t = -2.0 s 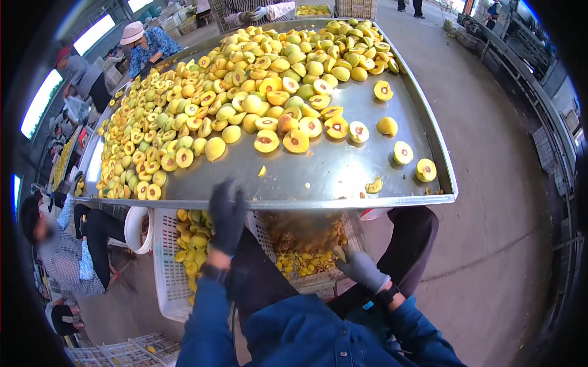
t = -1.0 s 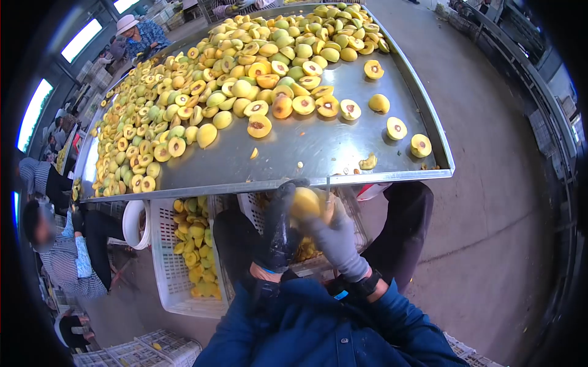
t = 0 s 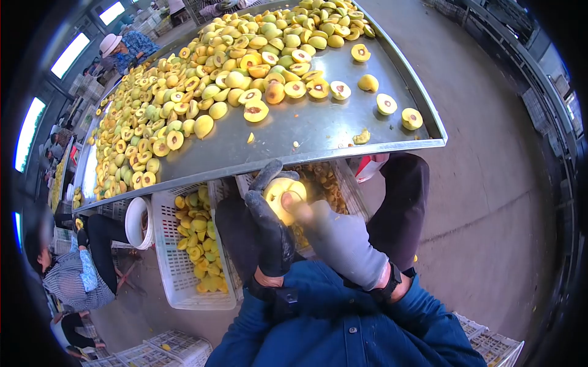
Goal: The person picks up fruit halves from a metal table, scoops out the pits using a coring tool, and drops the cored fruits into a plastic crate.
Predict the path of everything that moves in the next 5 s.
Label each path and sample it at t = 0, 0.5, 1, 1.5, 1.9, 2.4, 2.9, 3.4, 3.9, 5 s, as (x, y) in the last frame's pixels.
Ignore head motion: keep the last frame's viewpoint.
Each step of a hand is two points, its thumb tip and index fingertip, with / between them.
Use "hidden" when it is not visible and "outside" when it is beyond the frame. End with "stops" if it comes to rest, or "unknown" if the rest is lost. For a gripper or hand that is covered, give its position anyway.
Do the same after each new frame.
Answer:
wooden-handled coring tool: (298, 206) (299, 211) (308, 220) (312, 225) (302, 231) (304, 221) (297, 225) (302, 231) (283, 219) (334, 210)
yellow peach half: (284, 198) (292, 199) (310, 210) (317, 209) (312, 217) (306, 206) (306, 205) (295, 209) (269, 200) hidden
left hand: (250, 194)/(278, 169) (259, 190)/(278, 175) (284, 185)/(305, 189) (284, 185)/(301, 177) (280, 189)/(302, 194) (255, 189)/(284, 179) (251, 181)/(285, 175) (268, 194)/(287, 184) (240, 197)/(265, 183) (225, 136)/(215, 126)
right hand: (303, 225)/(314, 218) (303, 228)/(315, 219) (317, 238)/(324, 228) (317, 244)/(319, 233) (304, 253)/(303, 243) (308, 242)/(311, 229) (296, 247)/(294, 235) (306, 248)/(311, 238) (291, 231)/(296, 219) (330, 216)/(336, 217)

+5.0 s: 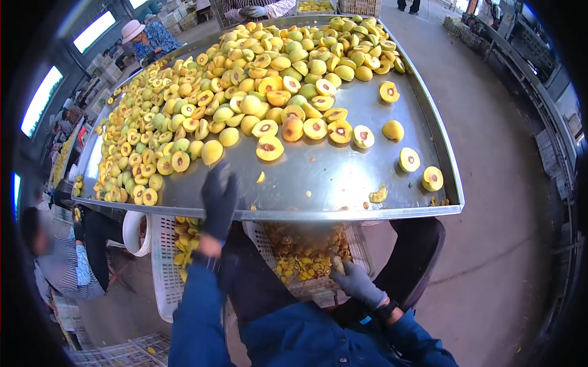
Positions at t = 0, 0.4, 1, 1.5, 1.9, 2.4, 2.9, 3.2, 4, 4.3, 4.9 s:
wooden-handled coring tool: (337, 264) (348, 246) (300, 277) (300, 292) (309, 299) (303, 304) (299, 295) (302, 271) (335, 266) (344, 264) (343, 246)
yellow peach half: (269, 149) (294, 170) (288, 276) (291, 297) (306, 294) (301, 299) (299, 284) (281, 255) hidden hidden hidden
yellow peach half: (340, 131) (340, 131) (340, 131) (340, 131) (340, 131) (340, 131) (340, 131) (340, 131) (344, 132) (342, 151) (313, 244)
left hand: (233, 178)/(223, 164) (294, 171)/(288, 157) (283, 265)/(277, 231) (288, 290)/(287, 256) (291, 276)/(305, 253) (284, 289)/(307, 270) (266, 265)/(301, 259) (250, 243)/(280, 229) (343, 135)/(345, 118) (349, 157)/(349, 138) (304, 247)/(309, 219)
right hand: (332, 272)/(338, 270) (337, 255)/(343, 239) (300, 292)/(315, 285) (302, 302)/(314, 298) (309, 317)/(305, 306) (301, 325)/(301, 315) (299, 315)/(297, 309) (303, 276)/(307, 267) (329, 274)/(335, 268) (339, 271)/(344, 264) (327, 263)/(328, 255)

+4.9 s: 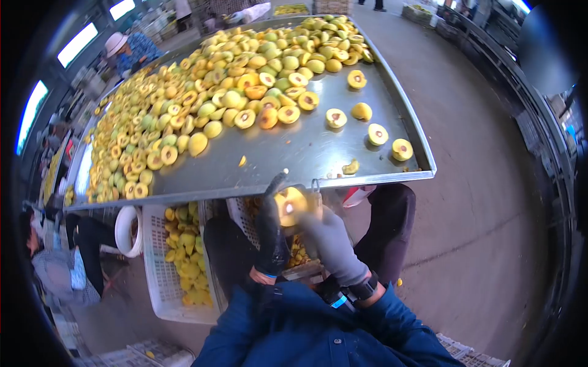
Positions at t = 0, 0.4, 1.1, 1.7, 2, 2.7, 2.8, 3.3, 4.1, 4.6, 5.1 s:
wooden-handled coring tool: (316, 202) (289, 237) (292, 245) (295, 239) (286, 248) (276, 249) (277, 251) (288, 256) (291, 228) (290, 244) (289, 238)
yellow peach half: (290, 206) (276, 226) (282, 238) (285, 227) (272, 233) (264, 234) (263, 237) (279, 234) (263, 235) (258, 246) (263, 249)
left hand: (279, 200)/(284, 179) (236, 218)/(272, 197) (263, 220)/(277, 214) (278, 227)/(286, 203) (261, 220)/(267, 204) (231, 222)/(265, 217) (226, 220)/(266, 218) (255, 218)/(286, 220) (261, 228)/(263, 208) (257, 245)/(257, 231) (261, 247)/(247, 223)
right hand: (303, 217)/(304, 214) (291, 250)/(301, 245) (310, 258)/(311, 245) (290, 258)/(292, 249) (283, 263)/(291, 251) (277, 262)/(280, 251) (275, 267)/(275, 258) (287, 277)/(286, 268) (279, 243)/(279, 237) (298, 251)/(303, 245) (300, 246)/(303, 240)

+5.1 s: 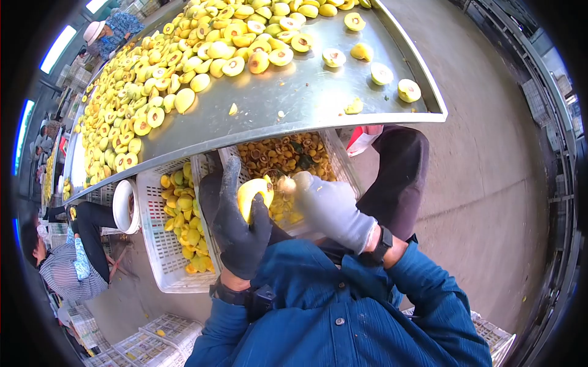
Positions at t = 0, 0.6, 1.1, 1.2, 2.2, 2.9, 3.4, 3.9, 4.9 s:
yellow peach half: (255, 198) (248, 206) (245, 210) (245, 213) (195, 245) (196, 246) (201, 245) (201, 240) (186, 223)
left hand: (252, 195)/(234, 167) (246, 201)/(248, 173) (243, 206)/(225, 173) (241, 215)/(222, 179) (193, 242)/(187, 238) (201, 231)/(194, 226) (200, 233)/(193, 227) (200, 238)/(193, 232) (187, 224)/(180, 211)

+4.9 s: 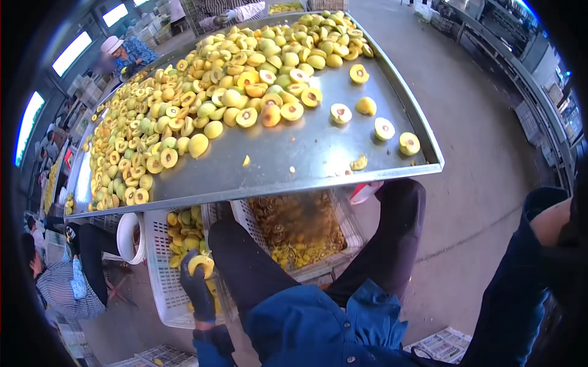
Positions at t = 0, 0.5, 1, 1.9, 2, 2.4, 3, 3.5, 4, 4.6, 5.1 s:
wooden-handled coring tool: hidden hidden hidden hidden (517, 89) (304, 232) (275, 250) (334, 246) (339, 241) (356, 191) (319, 240)
yellow peach half: (200, 266) hidden hidden (192, 243) (190, 247) (190, 283) (184, 299) hidden hidden hidden hidden
yellow peach half: (292, 111) (292, 111) (292, 111) (292, 111) (292, 111) (292, 111) (292, 111) (292, 111) (294, 113) (324, 195) (283, 230)
red-blushed peach half: (270, 115) (270, 115) (270, 115) (270, 115) (270, 115) (270, 115) (270, 115) (270, 115) (267, 116) (266, 130) (266, 130)
left hand: (201, 268)/(194, 254) (181, 323)/(183, 249) (190, 296)/(199, 222) (159, 250)/(181, 213) (159, 255)/(178, 221) (182, 288)/(181, 269) (181, 306)/(176, 297) (244, 167)/(235, 149) (300, 121)/(302, 111) (321, 195)/(311, 176) (263, 224)/(282, 203)
right hand: (528, 130)/(520, 112) (551, 99)/(539, 80) (513, 116)/(499, 98) unknown

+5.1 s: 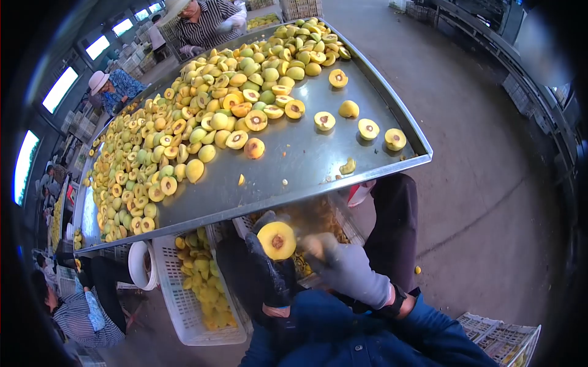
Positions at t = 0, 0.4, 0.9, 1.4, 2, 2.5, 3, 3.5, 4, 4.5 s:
wooden-handled coring tool: (312, 246) (300, 254) (301, 267) (301, 285) (328, 261) (331, 260) (330, 252) (333, 207) (309, 254) (301, 264)
yellow peach half: (277, 240) (284, 248) (285, 253) (292, 265) (218, 262) hidden hidden hidden hidden hidden
yellow peach half: (294, 109) (294, 109) (294, 109) (294, 109) (294, 109) (294, 109) (301, 124) (309, 216) (275, 246) (285, 258)
left hand: (257, 237)/(274, 216) (255, 249)/(274, 222) (257, 252)/(280, 228) (263, 247)/(299, 248) (204, 257)/(210, 246) (270, 144)/(263, 131) (302, 134)/(304, 116) (307, 228)/(304, 194) (260, 241)/(273, 217) (251, 246)/(287, 235)
right hand: (306, 254)/(314, 243) (307, 267)/(310, 256) (299, 284)/(301, 269) (302, 306)/(303, 309) (328, 267)/(335, 261) (331, 269)/(334, 264) (331, 257)/(336, 257) (321, 210)/(313, 218) (304, 263)/(305, 251) (303, 275)/(314, 267)

